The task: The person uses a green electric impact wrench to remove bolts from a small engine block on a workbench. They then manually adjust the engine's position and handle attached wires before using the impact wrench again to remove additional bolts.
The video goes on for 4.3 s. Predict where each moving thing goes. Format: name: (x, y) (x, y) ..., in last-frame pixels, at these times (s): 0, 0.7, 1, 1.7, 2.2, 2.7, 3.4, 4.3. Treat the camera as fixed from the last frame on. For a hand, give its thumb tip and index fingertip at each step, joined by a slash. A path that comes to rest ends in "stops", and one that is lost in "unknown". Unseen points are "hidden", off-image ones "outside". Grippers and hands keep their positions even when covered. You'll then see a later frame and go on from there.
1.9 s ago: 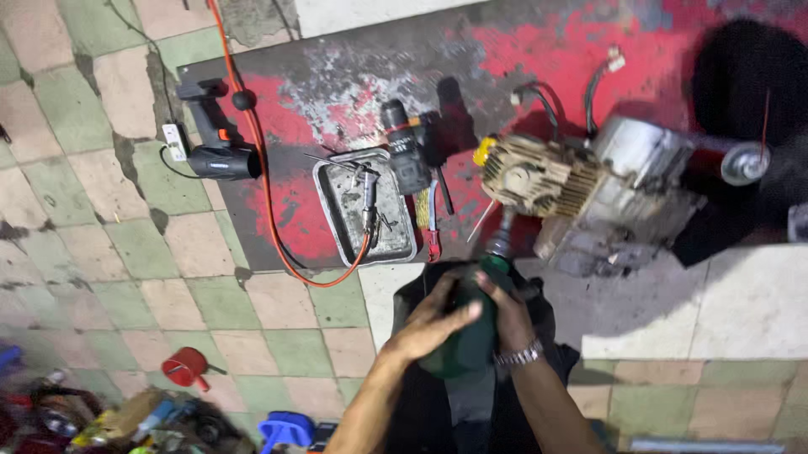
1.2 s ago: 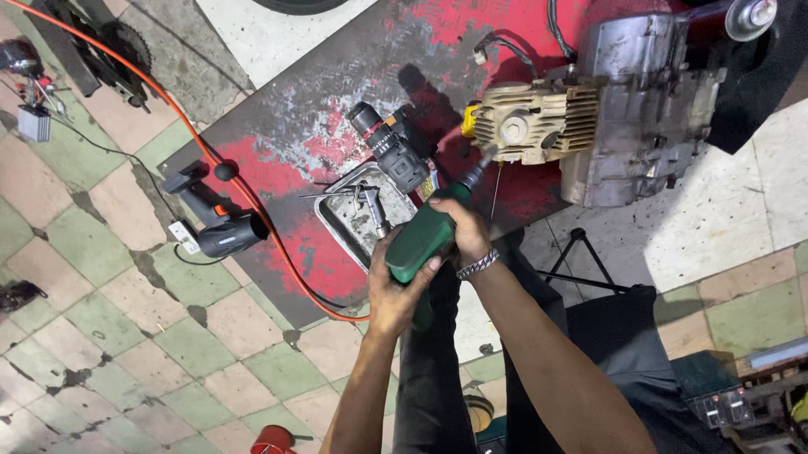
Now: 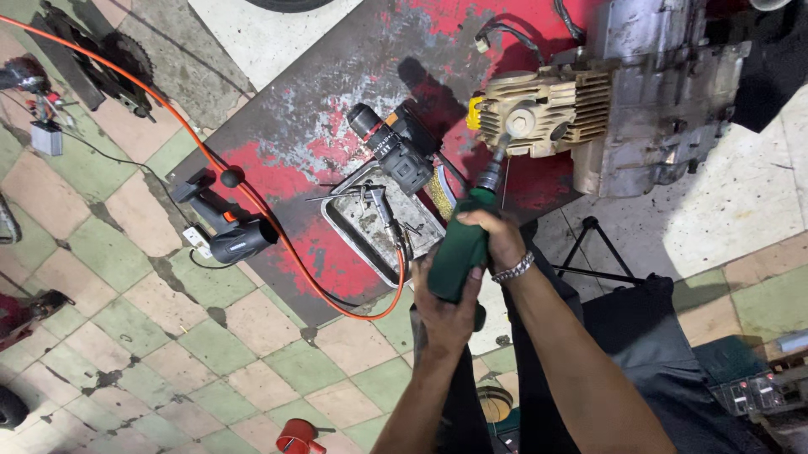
green electric drill: (462, 246) (471, 253) (483, 254) (460, 244) (462, 237) (467, 237) (468, 244) (468, 237)
left hand: (479, 270)/(446, 248) (492, 278)/(454, 252) (496, 277)/(466, 253) (476, 266)/(444, 244) (479, 262)/(447, 237) (484, 260)/(452, 237) stops
right hand: (469, 213)/(458, 217) (478, 220)/(469, 220) (495, 222)/(486, 226) (467, 204)/(454, 210) (467, 203)/(457, 204) (476, 200)/(463, 205) (478, 211)/(467, 212) (472, 197)/(459, 202)

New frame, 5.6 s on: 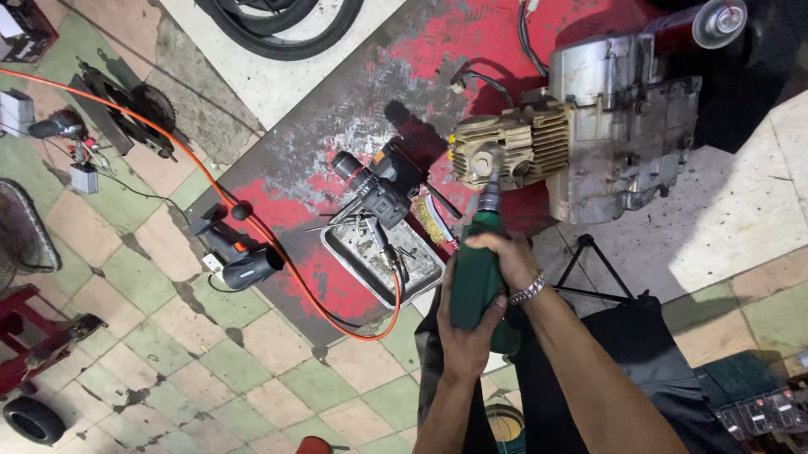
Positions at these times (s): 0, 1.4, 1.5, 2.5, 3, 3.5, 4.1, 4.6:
green electric drill: (477, 271) (487, 271) (487, 268) (501, 267) (493, 254) (479, 259) (519, 277) (519, 255)
left hand: (504, 299)/(462, 257) (515, 299)/(492, 270) (515, 297)/(481, 260) (525, 299)/(488, 256) (525, 279)/(499, 252) (500, 284)/(487, 264) (540, 296)/(521, 276) (566, 275)/(512, 262)
right hand: (475, 238)/(469, 243) (491, 239)/(481, 242) (487, 233)/(481, 235) (505, 235)/(493, 235) (496, 219)/(481, 231) (489, 222)/(482, 226) (503, 253)/(508, 240) (499, 217)/(495, 226)

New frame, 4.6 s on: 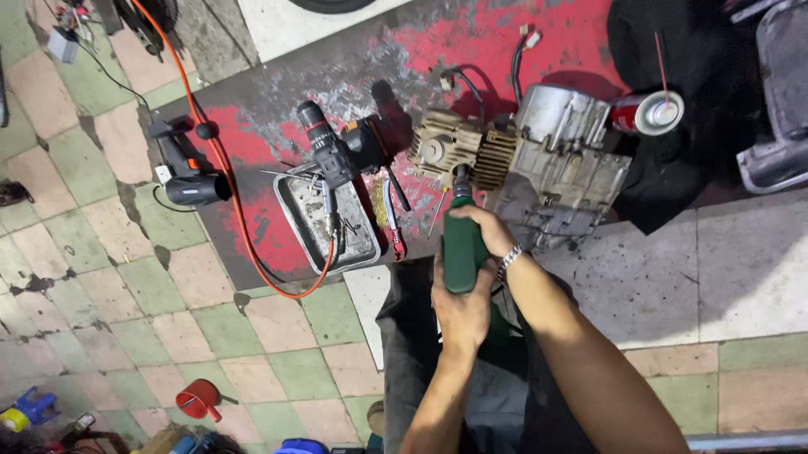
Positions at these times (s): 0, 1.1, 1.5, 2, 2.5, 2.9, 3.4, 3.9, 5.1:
green electric drill: (461, 246) (467, 223) (448, 270) (443, 254) (446, 250) (437, 250) (451, 240) (452, 234) (402, 248)
left hand: (491, 266)/(451, 245) (494, 239)/(443, 198) (456, 287)/(425, 253) (431, 268)/(406, 239) (423, 257)/(403, 235) (413, 260)/(403, 239) (434, 248)/(432, 232) (438, 242)/(436, 229) (391, 271)/(385, 257)
right hand: (457, 210)/(451, 219) (467, 184)/(456, 191) (441, 230)/(437, 239) (438, 218)/(437, 227) (444, 217)/(444, 224) (429, 219)/(432, 230) (439, 212)/(453, 215) (440, 206)/(455, 208) (385, 220)/(385, 232)

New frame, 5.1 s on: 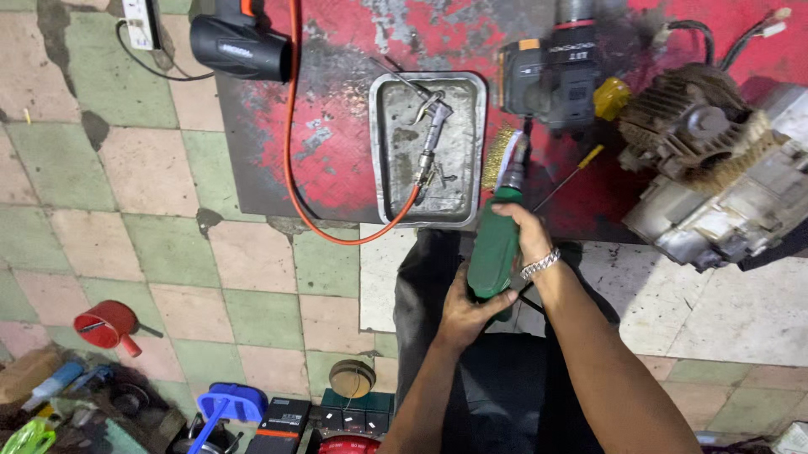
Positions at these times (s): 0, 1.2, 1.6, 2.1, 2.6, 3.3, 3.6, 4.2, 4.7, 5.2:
green electric drill: (496, 246) (448, 177) (445, 201) stops
air blow gun with orange hose: (434, 126) (397, 127) (508, 277) outside outside outside outside outside outside outside
left hand: (515, 294)/(491, 261) (391, 191)/(382, 180) (464, 326)/(464, 304) (491, 444)/(478, 425) outside outside outside outside outside/(498, 452) outside/(513, 445)
right hand: (500, 204)/(483, 216) (427, 158)/(463, 142) (503, 235)/(478, 216) (723, 378)/(682, 368) outside outside outside outside/(792, 394) (771, 362)/(710, 351) (779, 436)/(718, 409)

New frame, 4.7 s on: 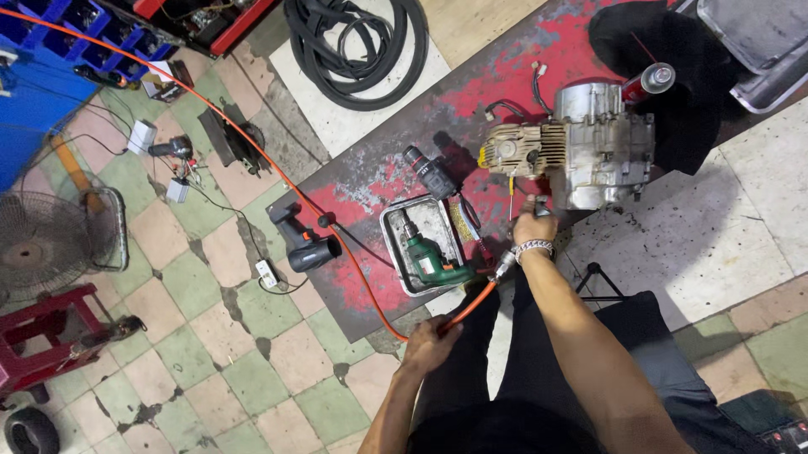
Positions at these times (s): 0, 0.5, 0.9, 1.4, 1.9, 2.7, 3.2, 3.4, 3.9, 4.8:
air blow gun with orange hose: (530, 219) (575, 245) (603, 249) (578, 235) (460, 287) (319, 229) (323, 217) (324, 206) stops
metal tray: (423, 243) (423, 243) (423, 243) (423, 243) (423, 243) (411, 254) (380, 256) (370, 261) stops
wire brush with red handle: (466, 224) (466, 224) (466, 224) (466, 224) (466, 224) (466, 224) (466, 224) (466, 224) (446, 235) (371, 233)
yellow-handled screwdriver: (511, 198) (511, 198) (511, 198) (511, 198) (511, 198) (511, 198) (511, 198) (511, 198) (493, 211) (385, 233)
left hand: (460, 328)/(452, 325) (467, 324)/(455, 315) (482, 330)/(472, 313) (480, 339)/(470, 329) (463, 323)/(451, 309) (345, 254)/(342, 258) (337, 252)/(334, 254) (356, 247)/(333, 249) (435, 230)/(428, 230) (368, 241)/(353, 245)
right hand: (530, 192)/(523, 210) (595, 219)/(577, 234) (620, 220)/(598, 233) (584, 205)/(565, 223) (483, 251)/(467, 258) (428, 267)/(440, 255) (395, 258)/(399, 250) (404, 260)/(409, 253) (476, 214)/(488, 207) (393, 249)/(398, 245)

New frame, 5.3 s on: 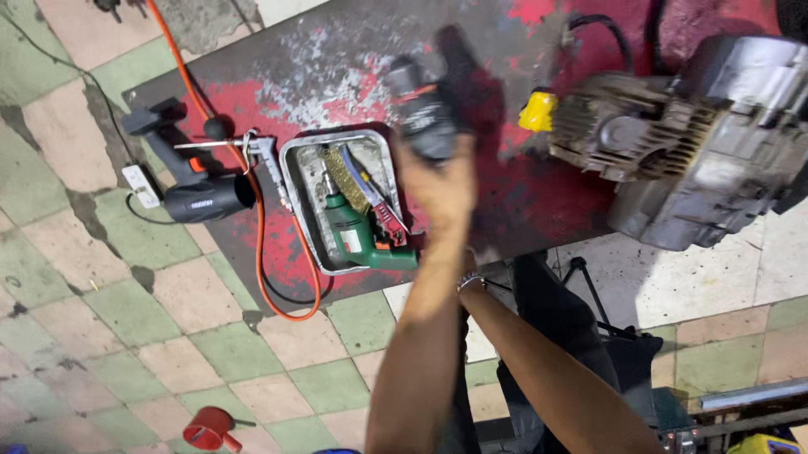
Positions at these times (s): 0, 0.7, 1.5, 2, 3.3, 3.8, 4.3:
black and grey cordless drill: (423, 113) (298, 103) (287, 108) stops
small engine block: (688, 141) (688, 141) (589, 167) (582, 207) (548, 213) (549, 160) (542, 79)
left hand: (463, 133)/(405, 115) (378, 115)/(307, 114) (598, 81)/(603, 103) (557, 169)/(550, 166) (477, 283)/(461, 250) (461, 257)/(449, 232) (564, 243)/(536, 222)
right hand: (419, 254)/(426, 252) (660, 287)/(669, 283) (775, 135)/(746, 137) (766, 192)/(748, 190) (675, 171)/(651, 169) (665, 73)/(643, 75) outside

